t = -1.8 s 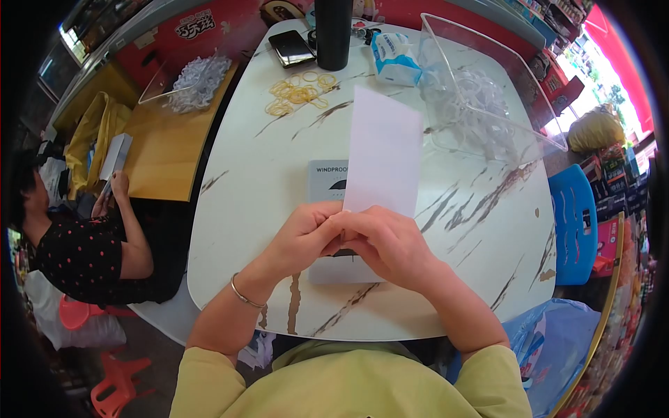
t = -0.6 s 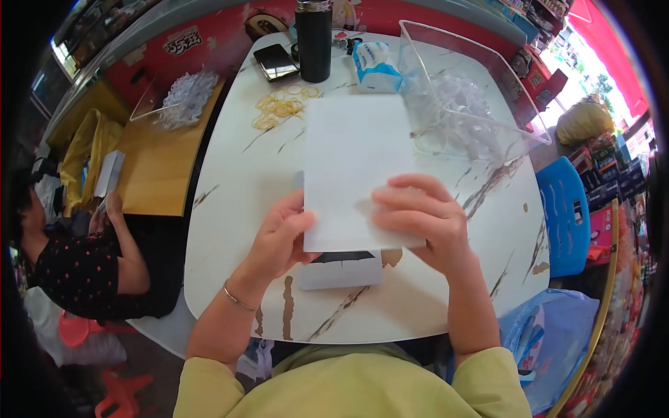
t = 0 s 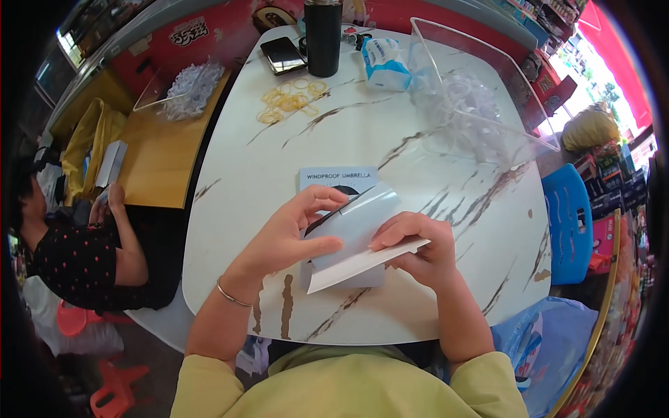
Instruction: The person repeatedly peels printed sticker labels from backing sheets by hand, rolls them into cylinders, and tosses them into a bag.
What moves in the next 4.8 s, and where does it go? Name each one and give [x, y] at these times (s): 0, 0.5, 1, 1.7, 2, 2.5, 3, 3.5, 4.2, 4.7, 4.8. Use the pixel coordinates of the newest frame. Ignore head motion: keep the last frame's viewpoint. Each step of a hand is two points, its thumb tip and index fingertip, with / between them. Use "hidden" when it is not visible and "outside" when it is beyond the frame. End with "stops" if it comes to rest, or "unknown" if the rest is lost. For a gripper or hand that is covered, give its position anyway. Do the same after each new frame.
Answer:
printed umbrella label sheet: [361, 232] [357, 217] [374, 205] [375, 203] [378, 204] [377, 203] stops
left hand: [340, 243]/[344, 204] [334, 233]/[347, 198] [313, 198]/[314, 181] [312, 205]/[322, 188] [318, 213]/[324, 190] [326, 218]/[325, 192] [326, 214]/[325, 192] [320, 210]/[319, 192] stops
right hand: [378, 257]/[386, 242] [381, 224]/[394, 201] [403, 209]/[404, 197] [403, 207]/[407, 196] [401, 209]/[406, 195] [400, 211]/[407, 195] [397, 212]/[406, 196] [404, 206]/[404, 196] stops

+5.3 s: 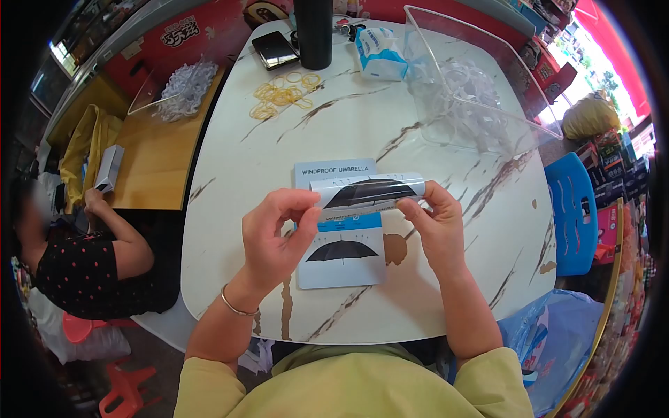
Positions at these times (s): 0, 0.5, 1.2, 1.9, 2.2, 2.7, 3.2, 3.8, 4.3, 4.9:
printed umbrella label sheet: [368, 195] [367, 198] [377, 201] [348, 202] [375, 200] [368, 200] [398, 169] [398, 170] [552, 201] hidden
left hand: [313, 210]/[311, 197] [311, 205]/[307, 190] [328, 221]/[327, 205] [322, 208]/[299, 172] [334, 224]/[331, 183] [319, 221]/[322, 180] unknown
right hand: [401, 201]/[404, 195] [414, 193]/[408, 195] [396, 201]/[411, 188] [382, 220]/[392, 205] [383, 214]/[428, 171] [407, 202]/[423, 159] [441, 176]/[443, 154] [441, 179]/[442, 160] [549, 209]/[546, 173] [444, 261]/[450, 201]

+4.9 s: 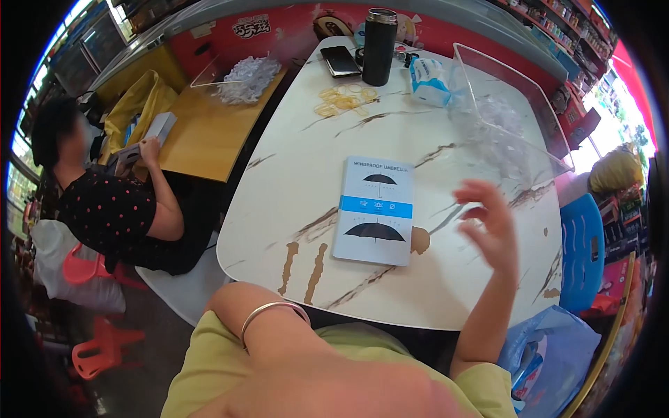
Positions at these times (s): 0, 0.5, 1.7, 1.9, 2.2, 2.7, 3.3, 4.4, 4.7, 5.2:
printed umbrella label sheet: [376, 208] [376, 207] [419, 156] [408, 155] [402, 166] [405, 168] [403, 168] [348, 128] [366, 134] [392, 183]
left hand: outside outside [372, 184]/[379, 183] [373, 176]/[384, 189] [378, 183]/[382, 200] [378, 190]/[381, 207] [379, 190]/[380, 210] [326, 144]/[335, 156] [340, 148]/[349, 161] [338, 150]/[378, 163]
right hand: [461, 231]/[470, 186] [381, 267]/[375, 222] [470, 170]/[490, 151] [378, 219]/[380, 196] [370, 221]/[369, 203] [368, 226]/[367, 210] [372, 225]/[377, 218] [536, 119]/[527, 119] [539, 102]/[545, 90] [422, 217]/[417, 205]

